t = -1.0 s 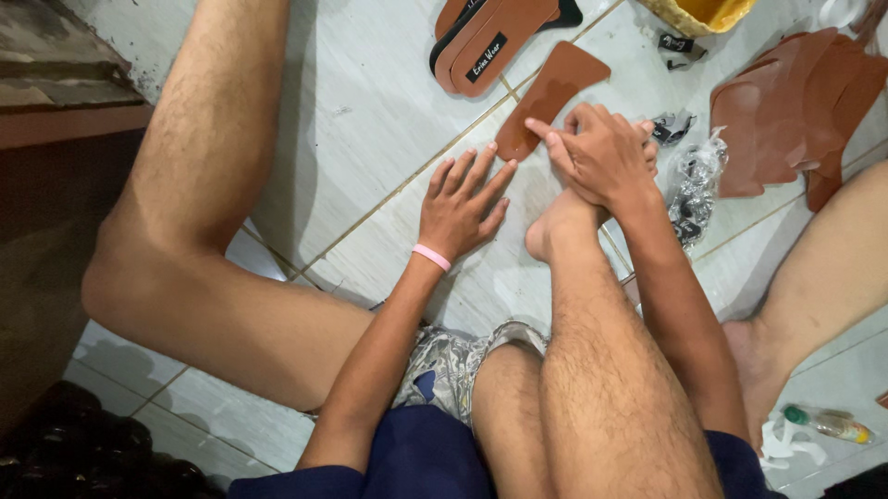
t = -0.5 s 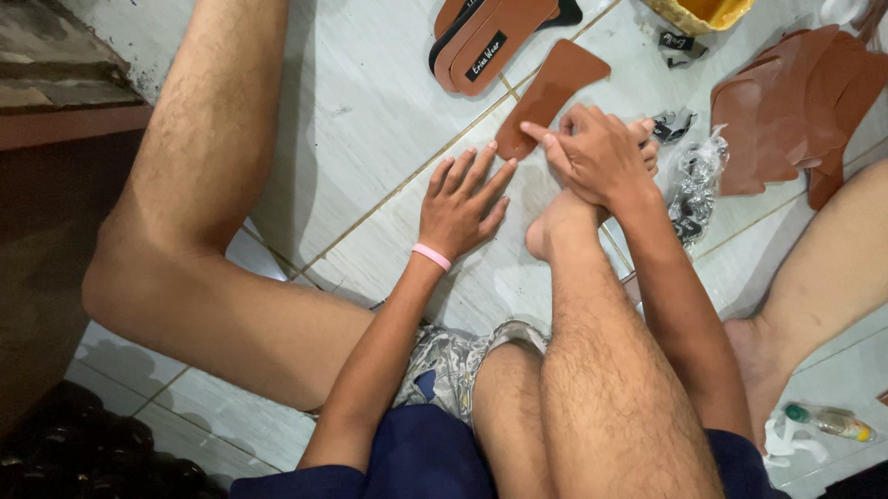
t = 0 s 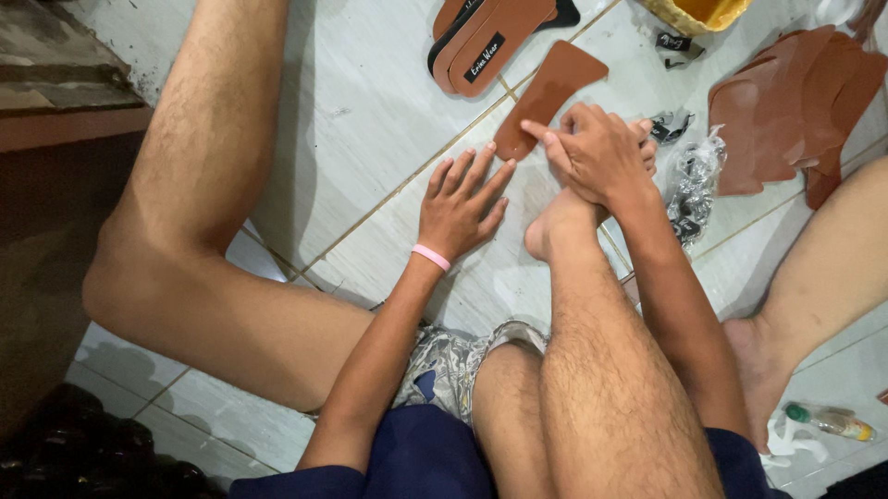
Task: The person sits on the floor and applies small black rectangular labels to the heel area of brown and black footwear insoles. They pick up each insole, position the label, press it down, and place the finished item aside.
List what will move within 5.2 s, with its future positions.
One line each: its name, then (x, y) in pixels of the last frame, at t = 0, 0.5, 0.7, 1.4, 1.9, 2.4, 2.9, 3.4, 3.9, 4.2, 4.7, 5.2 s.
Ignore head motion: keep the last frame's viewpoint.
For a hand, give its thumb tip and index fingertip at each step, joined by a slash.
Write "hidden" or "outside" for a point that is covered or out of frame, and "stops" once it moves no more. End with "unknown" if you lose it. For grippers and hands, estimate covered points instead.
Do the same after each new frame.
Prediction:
small black label with white lettering: hidden hidden hidden hidden hidden hidden (547, 210) (546, 211) (536, 177) (519, 147) (516, 135) (518, 130)
left hand: (504, 199)/(511, 162) (504, 199)/(512, 162) (503, 199)/(513, 162) (501, 198)/(509, 161) (483, 182)/(476, 143) (491, 183)/(491, 156) (532, 205)/(539, 191) (537, 217)/(540, 202) (522, 193)/(519, 181) (507, 161)/(498, 144) (506, 149)/(495, 129) (496, 174)/(503, 146)
right hand: (549, 139)/(527, 126) (547, 140)/(529, 123) (540, 154)/(519, 141) (561, 131)/(544, 109) (665, 148)/(687, 105) (658, 144)/(700, 97) (565, 221)/(559, 152) (556, 219)/(552, 149) (549, 176)/(561, 124) (533, 140)/(551, 92) (532, 124)/(550, 81) (533, 117)/(551, 75)

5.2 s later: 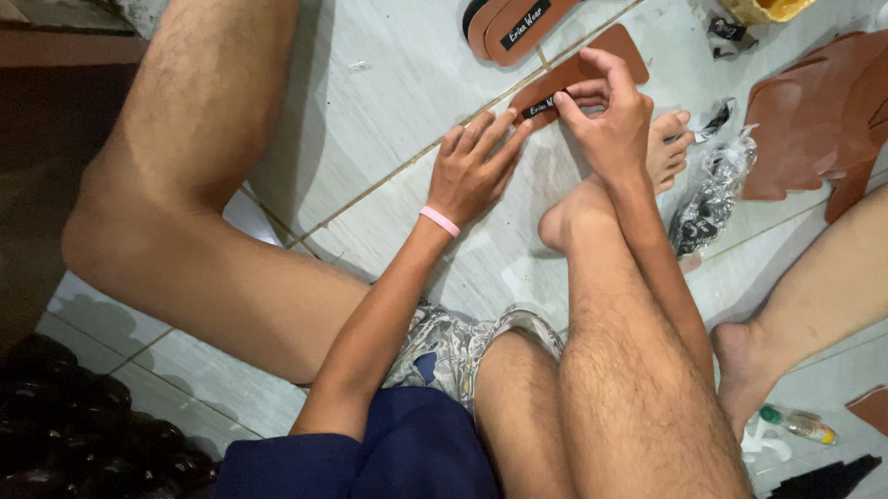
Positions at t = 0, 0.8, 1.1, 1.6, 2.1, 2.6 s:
right hand: (558, 93)/(585, 49) (558, 89)/(584, 46) (558, 88)/(584, 45) (582, 80)/(612, 35) (533, 108)/(587, 40) (550, 91)/(607, 30)

